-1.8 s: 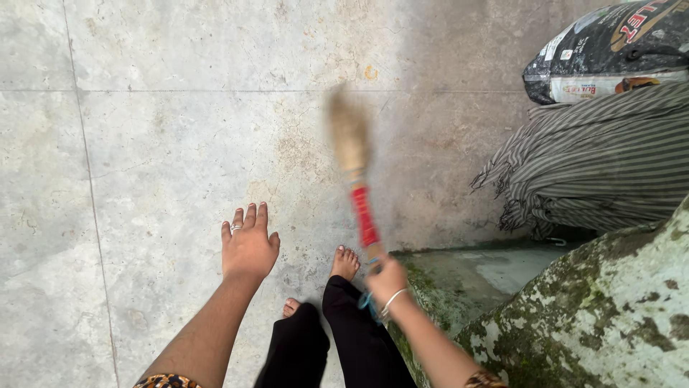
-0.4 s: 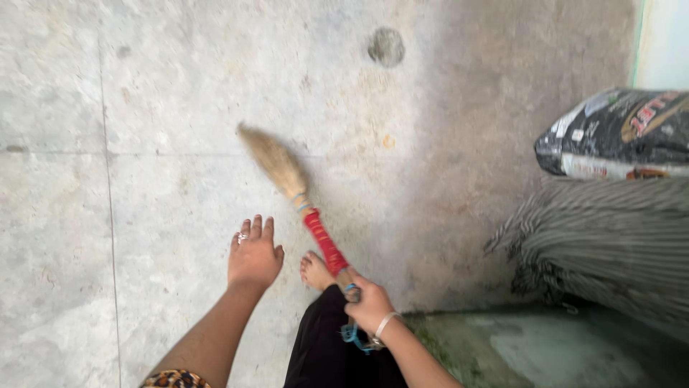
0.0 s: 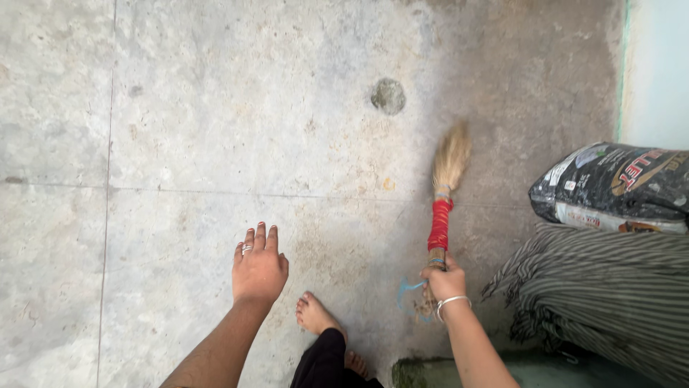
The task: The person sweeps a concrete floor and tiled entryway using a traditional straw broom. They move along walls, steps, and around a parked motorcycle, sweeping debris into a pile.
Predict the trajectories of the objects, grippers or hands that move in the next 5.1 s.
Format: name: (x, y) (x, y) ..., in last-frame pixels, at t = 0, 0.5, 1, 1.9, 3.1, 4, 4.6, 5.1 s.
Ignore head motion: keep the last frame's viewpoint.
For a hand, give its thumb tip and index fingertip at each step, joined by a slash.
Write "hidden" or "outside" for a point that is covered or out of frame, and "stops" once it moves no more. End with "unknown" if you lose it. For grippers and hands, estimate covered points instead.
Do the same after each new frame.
straw broom with red-wrapped handle: (442, 202) (306, 230) (437, 143) (358, 139) (472, 50) (297, 38) (467, 14) outside
left hand: (278, 256)/(269, 228) (280, 249)/(266, 219) (303, 219)/(287, 191) (306, 182)/(290, 153) (303, 93)/(286, 64) (243, 49)/(219, 16) (240, 8)/outside outside
right hand: (423, 274)/(435, 253) (348, 317)/(347, 282) (445, 242)/(449, 227) (391, 235)/(394, 214) (457, 121)/(460, 115) (346, 120)/(347, 92) (457, 66)/(459, 61) (379, 57)/(376, 37)

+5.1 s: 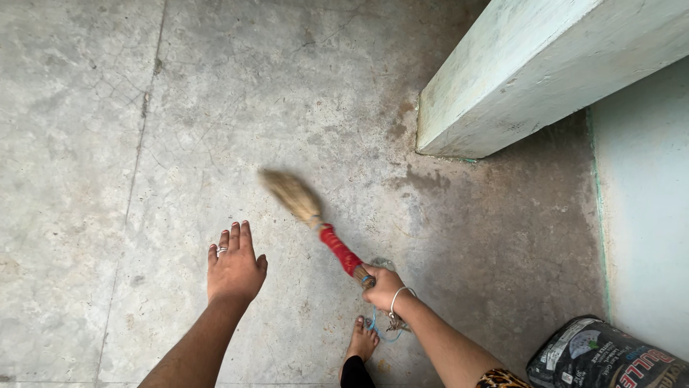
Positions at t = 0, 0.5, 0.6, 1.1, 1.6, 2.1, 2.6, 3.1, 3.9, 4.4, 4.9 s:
straw broom with red-wrapped handle: (324, 228) (401, 175) (402, 182) (303, 215) (412, 146) (295, 178) (333, 114) (363, 99) (367, 44) (334, 45) (215, 49)
left hand: (261, 256)/(242, 222) (295, 224)/(271, 198) (303, 223)/(281, 194) (302, 220)/(277, 195) (286, 168)/(268, 141) (249, 173)/(235, 148) (227, 172)/(210, 150) (244, 146)/(222, 131) (256, 104)/(235, 95) (230, 75)/(205, 71) (208, 84)/(183, 83)
right hand: (368, 297)/(365, 264) (407, 244)/(417, 219) (404, 243)/(411, 224) (351, 285)/(345, 254) (415, 206)/(416, 195) (334, 243)/(336, 217) (363, 186)/(364, 174) (378, 155)/(383, 147) (395, 105)/(397, 90) (358, 93)/(354, 82) (287, 77)/(270, 58)

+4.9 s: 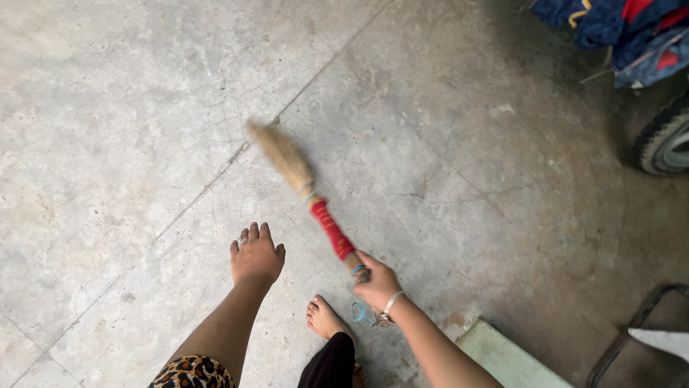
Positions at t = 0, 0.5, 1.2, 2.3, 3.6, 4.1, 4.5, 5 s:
straw broom with red-wrapped handle: (315, 203) (477, 193) (333, 171) (485, 137) (476, 68) (296, 108) (350, 34) outside
left hand: (280, 247)/(262, 224) (296, 229)/(279, 203) (334, 196)/(318, 172) (382, 159)/(367, 138) (317, 126)/(301, 109) (301, 118)/(278, 100) (295, 120)/(270, 103) (316, 74)/(288, 64)
right hand: (355, 286)/(357, 247) (460, 256)/(473, 237) (387, 250)/(379, 218) (481, 208)/(484, 197) (474, 127)/(475, 117) (349, 159)/(341, 142) (403, 105)/(399, 84) (438, 26)/(434, 17)

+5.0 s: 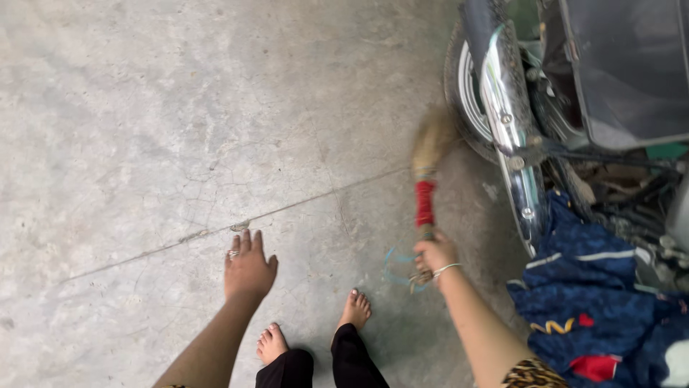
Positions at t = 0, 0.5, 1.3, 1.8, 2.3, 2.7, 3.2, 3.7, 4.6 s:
straw broom with red-wrapped handle: (425, 182) (244, 221) (327, 266) (166, 289) (375, 313) (272, 315) (255, 252) (337, 266) (409, 184)
left hand: (274, 257)/(255, 229) (262, 284)/(241, 260) (147, 361)/(131, 333) (114, 387)/(105, 358) (153, 373)/(144, 342) (139, 365)/(127, 333) (134, 371)/(119, 339) (152, 361)/(136, 333) (208, 279)/(199, 250)
right hand: (418, 249)/(421, 234) (312, 280)/(302, 248) (327, 344)/(332, 323) (216, 373)/(219, 328) (344, 366)/(352, 356) outside/(265, 376) (268, 356)/(280, 314) (320, 317)/(323, 315) (395, 258)/(407, 238)

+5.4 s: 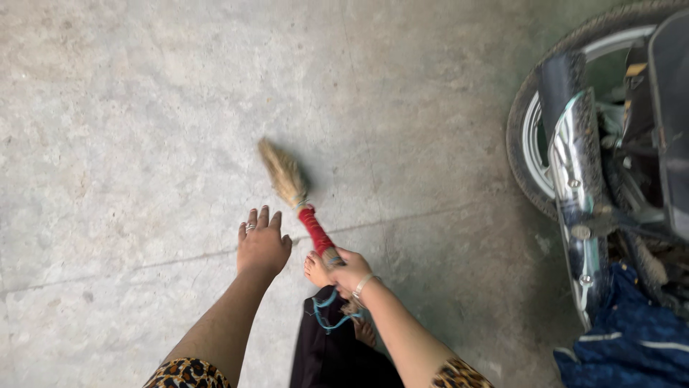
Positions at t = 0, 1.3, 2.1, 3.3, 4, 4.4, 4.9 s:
straw broom with red-wrapped handle: (305, 210) (320, 149) (384, 151) (354, 129) (521, 59) (379, 100) (373, 95)
left hand: (286, 238)/(276, 211) (269, 184)/(261, 165) (333, 151)/(322, 134) (339, 147)/(329, 124) (334, 147)/(321, 125) (327, 143)/(313, 120) (299, 149)/(285, 125)
right hand: (333, 280)/(330, 247) (340, 227)/(343, 208) (387, 229)/(394, 215) (389, 195)/(390, 173) (510, 106)/(512, 103) (398, 162)/(399, 154) (401, 175)/(404, 149)

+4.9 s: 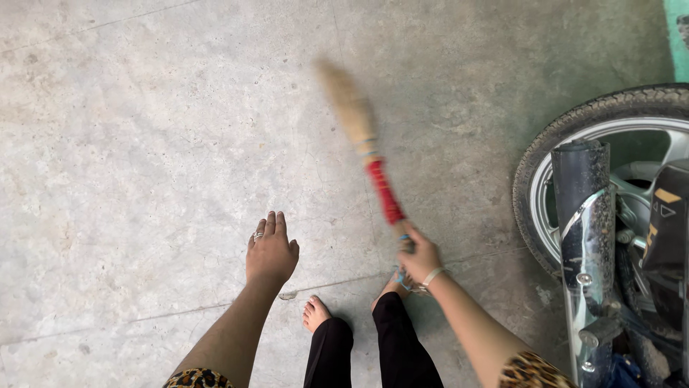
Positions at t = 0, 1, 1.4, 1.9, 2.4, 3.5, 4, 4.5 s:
straw broom with red-wrapped handle: (372, 162) (310, 244) (440, 299) (393, 333) (261, 335) (331, 293) (477, 247) (388, 196)
left hand: (293, 243)/(278, 213) (269, 287)/(253, 250) (280, 337)/(270, 300) (238, 368)/(224, 331) outside/(195, 365) (328, 291)/(314, 259) (333, 245)/(319, 209) (325, 205)/(314, 173)
right hand: (402, 254)/(405, 222) (332, 327)/(342, 286) (417, 374)/(428, 348) outside/(378, 384) outside/(292, 380) (363, 380)/(358, 336) (464, 323)/(470, 300) (394, 282)/(403, 252)

